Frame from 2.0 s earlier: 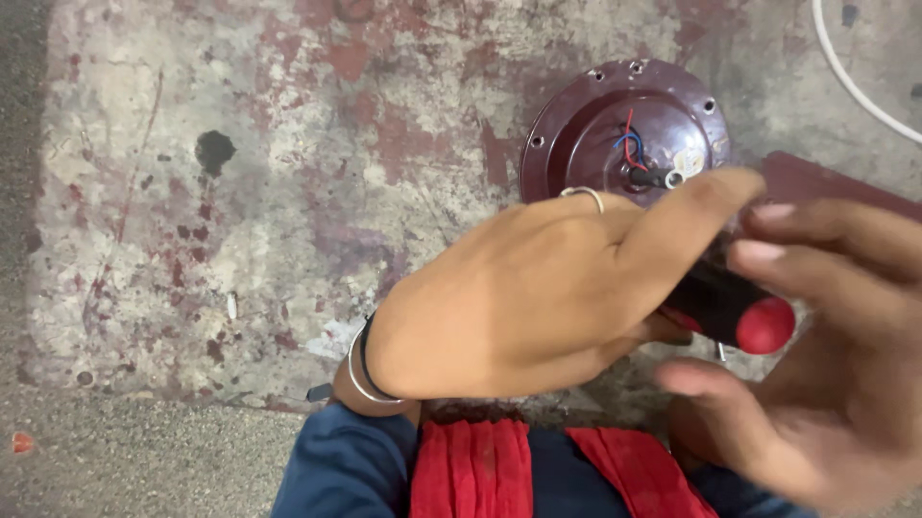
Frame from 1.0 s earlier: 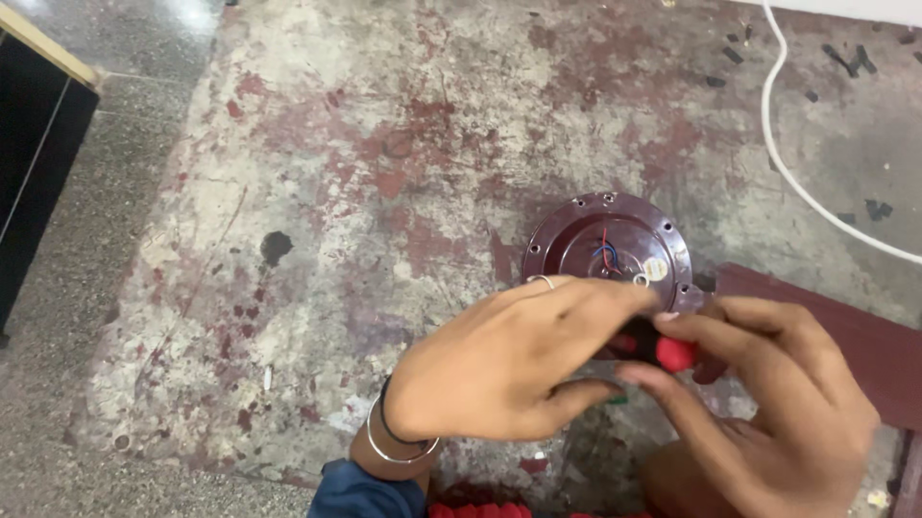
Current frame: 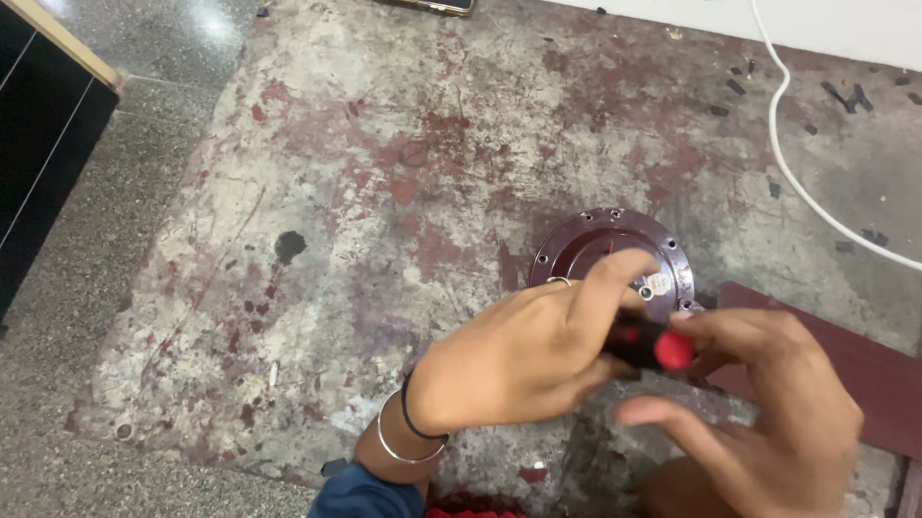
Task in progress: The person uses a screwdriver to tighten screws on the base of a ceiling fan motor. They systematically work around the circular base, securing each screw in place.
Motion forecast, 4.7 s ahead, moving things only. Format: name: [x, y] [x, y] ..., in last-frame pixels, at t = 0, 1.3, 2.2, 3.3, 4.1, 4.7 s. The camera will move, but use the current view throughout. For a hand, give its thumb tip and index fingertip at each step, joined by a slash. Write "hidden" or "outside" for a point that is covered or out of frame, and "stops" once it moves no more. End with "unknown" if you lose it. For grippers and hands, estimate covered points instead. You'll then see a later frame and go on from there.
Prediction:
red and black screwdriver: [638, 340] [647, 352] [634, 329] [630, 349] [601, 336] [600, 327]
maroon ceiling fan motor with attached blade: [612, 266] [612, 266] [612, 266] [612, 266] [610, 282] [609, 285]
left hand: [621, 362]/[648, 255] [617, 373]/[637, 325] [600, 350]/[639, 249] [612, 367]/[639, 246] [537, 348]/[548, 301] [543, 341]/[547, 324]
right hand: [626, 398]/[687, 325] [610, 377]/[672, 293] [640, 390]/[674, 322] [627, 387]/[643, 315] [635, 375]/[610, 302] [592, 359]/[659, 306]

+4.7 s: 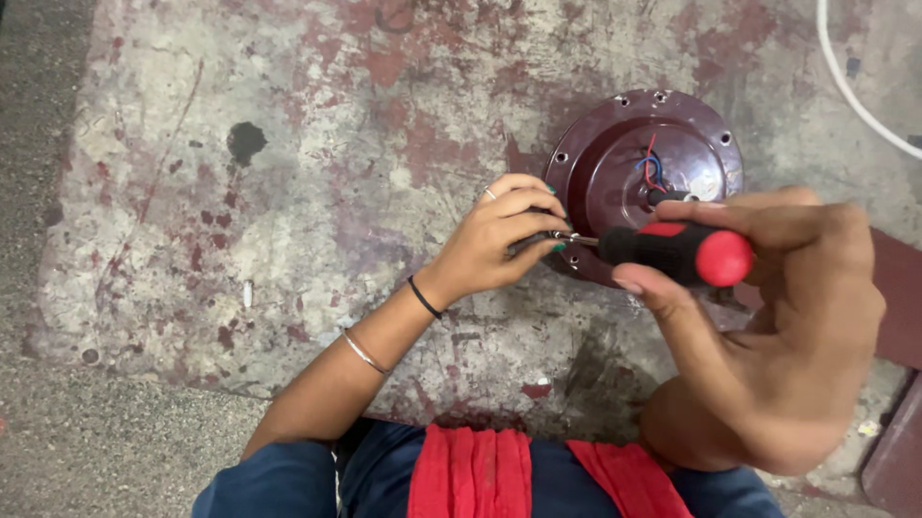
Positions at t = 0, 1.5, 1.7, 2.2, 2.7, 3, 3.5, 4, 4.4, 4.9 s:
red and black screwdriver: [655, 249] [670, 276] [693, 289] [672, 328] [712, 218] [704, 220] [665, 261] [715, 229] [670, 240] [650, 295]
right hand: [638, 287]/[749, 227] [607, 298]/[697, 210] [638, 314]/[666, 261] [684, 375]/[686, 341] [736, 199]/[763, 200] [729, 209]/[754, 207] [658, 288]/[680, 208] [682, 228]/[740, 230] [610, 265]/[732, 148] [679, 338]/[645, 313]

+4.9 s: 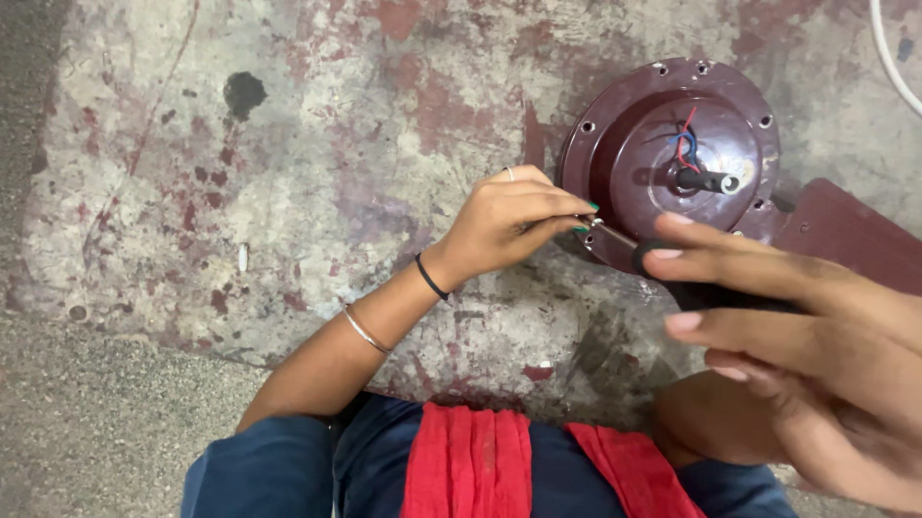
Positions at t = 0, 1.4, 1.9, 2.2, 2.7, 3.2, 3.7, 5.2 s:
red and black screwdriver: [691, 288] [749, 248] [751, 207] [830, 205] [878, 250] [702, 468] [906, 344] [744, 357]
maroon ceiling fan motor with attached blade: [670, 164] [678, 152] [678, 154] [679, 166] [672, 163] [653, 167] [649, 173] [654, 160]
left hand: [575, 228]/[585, 211] [563, 209]/[594, 183] [569, 189]/[589, 165] [569, 184]/[587, 164] [566, 218]/[582, 204] [592, 267]/[611, 251] [596, 272]/[610, 256] [599, 265]/[623, 243]
right hand: [717, 337]/[685, 310] [727, 295]/[733, 277] [709, 161]/[712, 200] [785, 150]/[779, 172] [815, 276]/[824, 289] [633, 489]/[686, 456] [853, 334]/[840, 324] [772, 440]/[842, 443]

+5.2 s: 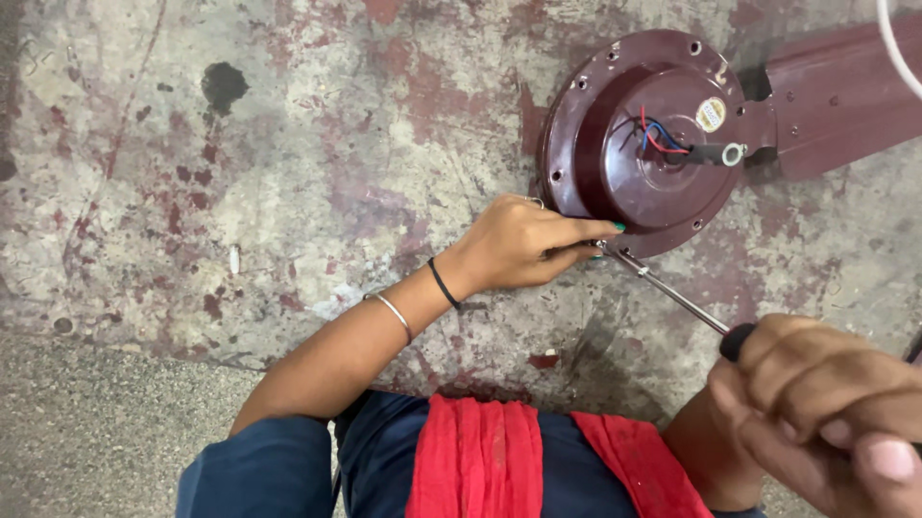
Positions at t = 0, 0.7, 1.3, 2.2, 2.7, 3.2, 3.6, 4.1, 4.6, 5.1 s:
red and black screwdriver: [738, 342] [699, 341] [696, 352] [829, 364] [804, 388] [802, 315] [743, 385] [698, 287] [797, 356] [808, 320]
left hand: [590, 252]/[614, 229] [588, 250]/[611, 229] [585, 249]/[610, 228] [587, 248]/[607, 232] [585, 246]/[604, 230] [585, 243]/[603, 227] [584, 246]/[604, 228] [581, 245]/[599, 229] [580, 239]/[595, 222] [579, 234]/[594, 219]
right hand: [766, 424]/[837, 427] [716, 447]/[751, 445] [716, 450]/[765, 452] [754, 388]/[788, 363] [730, 388]/[747, 378] [778, 330]/[787, 287] [700, 369]/[710, 340] [803, 379]/[769, 363] [745, 336]/[730, 307] [742, 314]/[730, 267]

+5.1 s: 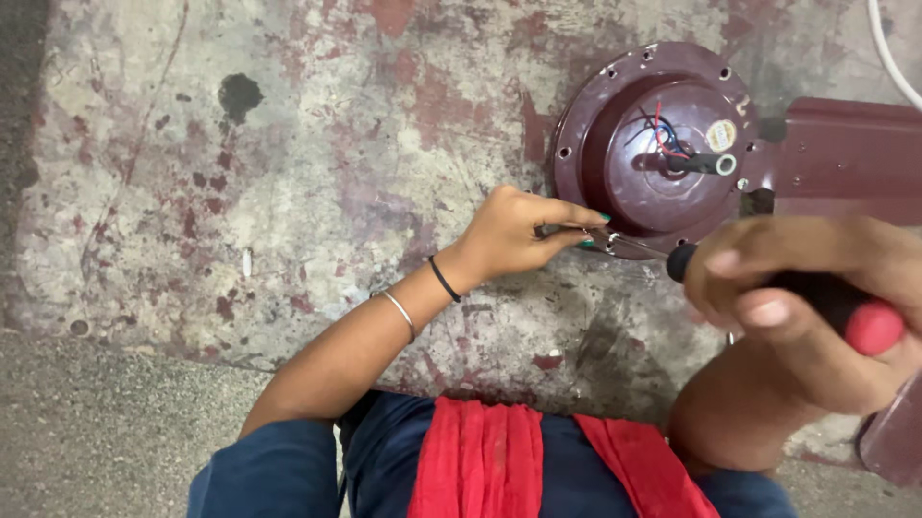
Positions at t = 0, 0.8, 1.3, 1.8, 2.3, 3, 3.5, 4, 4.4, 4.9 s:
red and black screwdriver: [800, 295] [683, 262] [801, 315] [760, 290] [750, 306] [679, 275] [772, 327] [692, 288] [670, 288] [638, 290]
right hand: [738, 293]/[725, 248] [718, 352]/[710, 322] [770, 367]/[718, 344] [698, 254]/[689, 273] [680, 279]/[674, 270] [783, 355]/[735, 307] [774, 359]/[761, 314] [776, 418]/[724, 366] [785, 452]/[734, 426] [668, 371]/[656, 316]

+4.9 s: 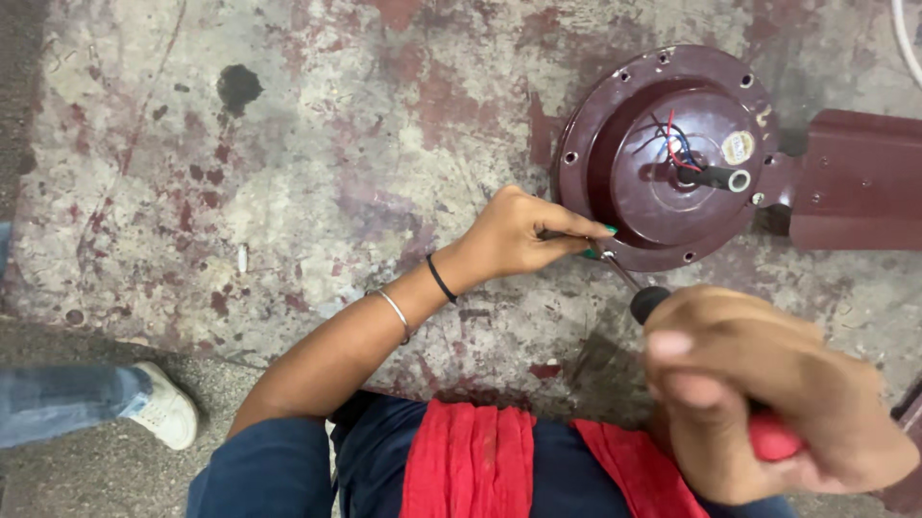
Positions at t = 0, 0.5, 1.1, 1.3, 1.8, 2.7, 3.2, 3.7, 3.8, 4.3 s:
red and black screwdriver: [654, 307] [696, 297] [733, 267] [730, 264] [797, 331] [726, 372] [721, 358] [770, 287] [758, 312] [745, 325]
left hand: [583, 246]/[605, 229] [584, 243]/[606, 226] [579, 248]/[601, 229] [578, 246]/[599, 227] [622, 286]/[640, 247] [651, 326]/[661, 272] [658, 356]/[679, 293] [713, 320]/[712, 256] [710, 328]/[712, 265] [710, 333]/[738, 258]
right hand: [682, 393]/[673, 335] [788, 402]/[766, 377] [852, 291]/[816, 296] [909, 239]/[854, 225] [765, 300]/[769, 253] [707, 397]/[717, 339] [667, 388]/[705, 357] [738, 338]/[822, 248] [768, 349]/[823, 270] [756, 377]/[795, 289]

